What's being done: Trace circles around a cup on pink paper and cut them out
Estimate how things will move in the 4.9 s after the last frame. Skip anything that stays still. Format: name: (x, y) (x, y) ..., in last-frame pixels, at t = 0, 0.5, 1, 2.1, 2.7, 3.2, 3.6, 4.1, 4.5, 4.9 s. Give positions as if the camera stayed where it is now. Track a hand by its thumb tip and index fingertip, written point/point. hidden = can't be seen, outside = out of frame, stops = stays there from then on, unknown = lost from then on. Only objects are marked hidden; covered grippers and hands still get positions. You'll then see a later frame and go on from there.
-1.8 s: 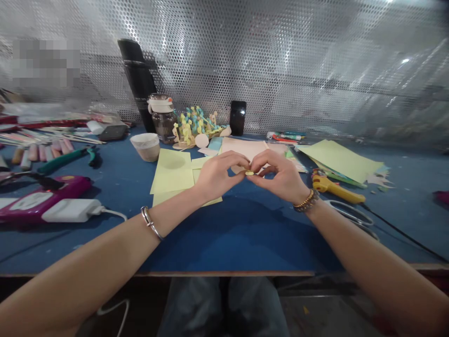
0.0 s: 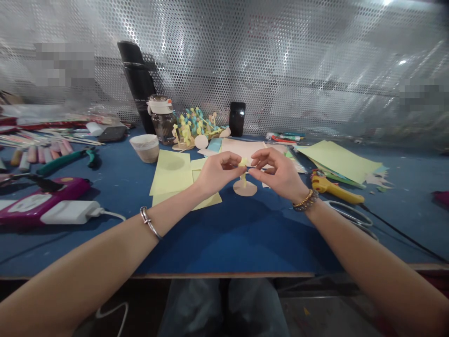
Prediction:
yellow paper figure on round base: (244, 178) (243, 178) (242, 177) (244, 174) (245, 145) (217, 132) (210, 134) hidden hidden hidden
left hand: (247, 169)/(242, 166) (246, 169)/(242, 165) (243, 160)/(238, 164) (238, 153)/(239, 159) (231, 161)/(234, 173) (232, 162)/(236, 172) (231, 163)/(236, 173) (233, 163)/(237, 174) (227, 152)/(230, 161) (212, 168)/(213, 167)
right hand: (250, 173)/(252, 161) (246, 183)/(246, 184) (244, 182)/(247, 185) (247, 179)/(248, 181) (247, 152)/(247, 154) (217, 136)/(218, 138) (210, 137)/(210, 138) (232, 137)/(231, 138) (280, 158)/(277, 164) (318, 217)/(308, 219)

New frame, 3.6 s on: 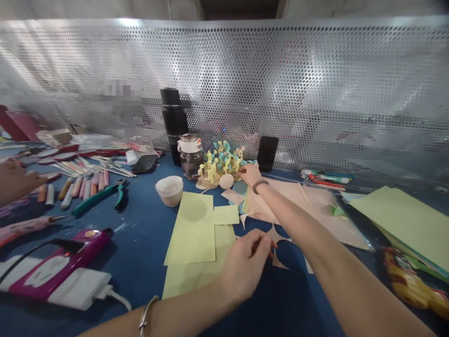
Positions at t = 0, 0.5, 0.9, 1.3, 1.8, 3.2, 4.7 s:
pink paper sheet with circle cutouts: (265, 212) (265, 212) (265, 212) (265, 212) (265, 212) (265, 212) (294, 217)
small stack of yellow paper sheets: (199, 242) (199, 242) (199, 242) (199, 242) (207, 250) (210, 247) (208, 257)
left hand: (270, 237)/(275, 251) (275, 243)/(278, 255) (268, 230)/(268, 235) (249, 268)/(248, 252) (220, 274)/(213, 228) (245, 233)/(236, 221) (269, 218)/(267, 203)
right hand: (238, 173)/(237, 174) (267, 184)/(264, 184) (359, 269)/(346, 264) outside outside outside (313, 216)/(326, 219)

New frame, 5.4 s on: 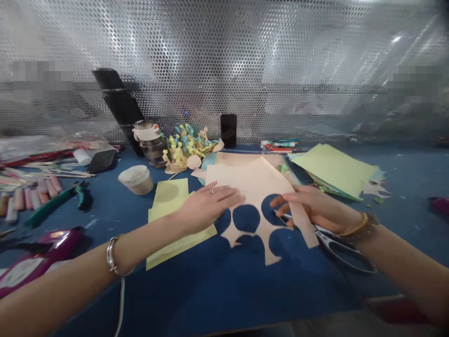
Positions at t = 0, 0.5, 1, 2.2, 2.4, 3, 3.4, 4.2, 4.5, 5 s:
pink paper sheet with circle cutouts: (251, 194) (252, 213) (249, 217) (252, 220) stops
small white cup: (136, 180) (136, 180) (141, 182) (223, 199) (221, 198) (219, 201) stops
green pen: hidden hidden hidden hidden hidden hidden hidden (345, 183) (325, 186) (291, 253)
green pen cap: hidden hidden hidden hidden hidden hidden hidden hidden (324, 207) (244, 270)
left hand: (223, 206)/(243, 199) (219, 206)/(225, 194) (158, 173)/(148, 164) (234, 214)/(231, 178) (231, 215)/(229, 178) (263, 280)/(275, 238) (269, 267)/(270, 230) (260, 262)/(268, 231) (252, 251)/(260, 230) (255, 275)/(247, 304)
right hand: (280, 194)/(272, 195) (283, 213)/(277, 210) (316, 218)/(306, 212) (258, 272)/(244, 249) (258, 278)/(241, 256) (326, 244)/(305, 228) (359, 215)/(341, 206) (348, 187)/(346, 182) (323, 178)/(316, 174) (260, 257)/(266, 275)

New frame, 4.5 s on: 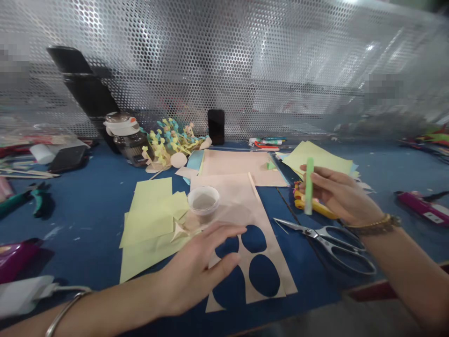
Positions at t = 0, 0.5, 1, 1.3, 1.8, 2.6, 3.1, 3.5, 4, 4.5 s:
green pen: (309, 185) (276, 260) (275, 227) (275, 214) (250, 230) (251, 230) (249, 223) (250, 224) (250, 225) (255, 222)
green pen cap: (309, 206) (226, 285) (183, 216) (171, 196) (159, 175) (159, 175) (159, 175) (159, 175) hidden hidden
small stack of yellow paper sheets: (154, 226) (154, 226) (154, 226) (154, 226) (154, 226) (154, 226) (161, 223) (157, 224) (143, 217) (141, 219)
left hand: (237, 256)/(246, 233) (238, 289)/(230, 318) (165, 218)/(162, 232) (175, 194)/(176, 187) (174, 240)/(187, 241) (186, 249)/(193, 239) (187, 218)/(179, 188) (175, 227)/(175, 199) (180, 220)/(180, 187) (210, 216)/(209, 176)
right hand: (308, 177)/(301, 173) (243, 268)/(250, 286) unknown

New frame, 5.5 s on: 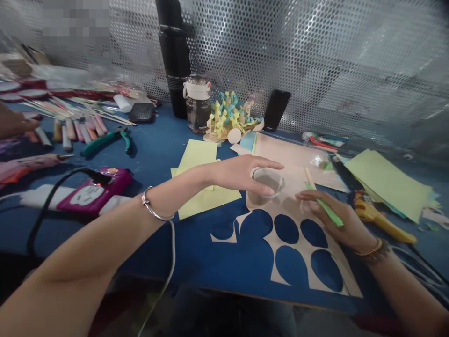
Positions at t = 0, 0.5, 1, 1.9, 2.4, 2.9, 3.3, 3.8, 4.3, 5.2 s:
green pen: (324, 205) (328, 210) (326, 209) (278, 219) (271, 215) (277, 218) (289, 214) (294, 200) (298, 186) (287, 171)
right hand: (311, 208)/(300, 196) (312, 205)/(303, 195) (308, 206)/(310, 201) (271, 222)/(267, 215) (265, 218)/(261, 212) (271, 221)/(267, 216) (282, 219)/(278, 213) (288, 203)/(287, 200) (286, 191)/(287, 191) (274, 178)/(278, 180)

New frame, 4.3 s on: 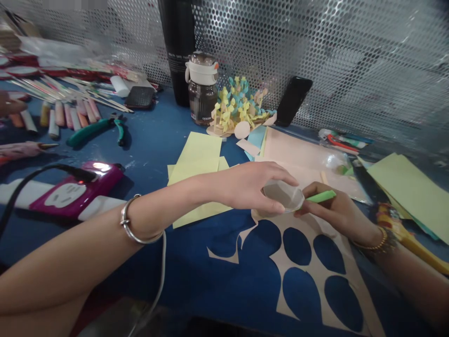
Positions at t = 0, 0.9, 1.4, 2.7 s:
green pen: (317, 198) (304, 179) (295, 170) (259, 157)
right hand: (301, 203)/(301, 202) (288, 186)/(291, 187) (281, 178)/(283, 181) (256, 172)/(256, 171)

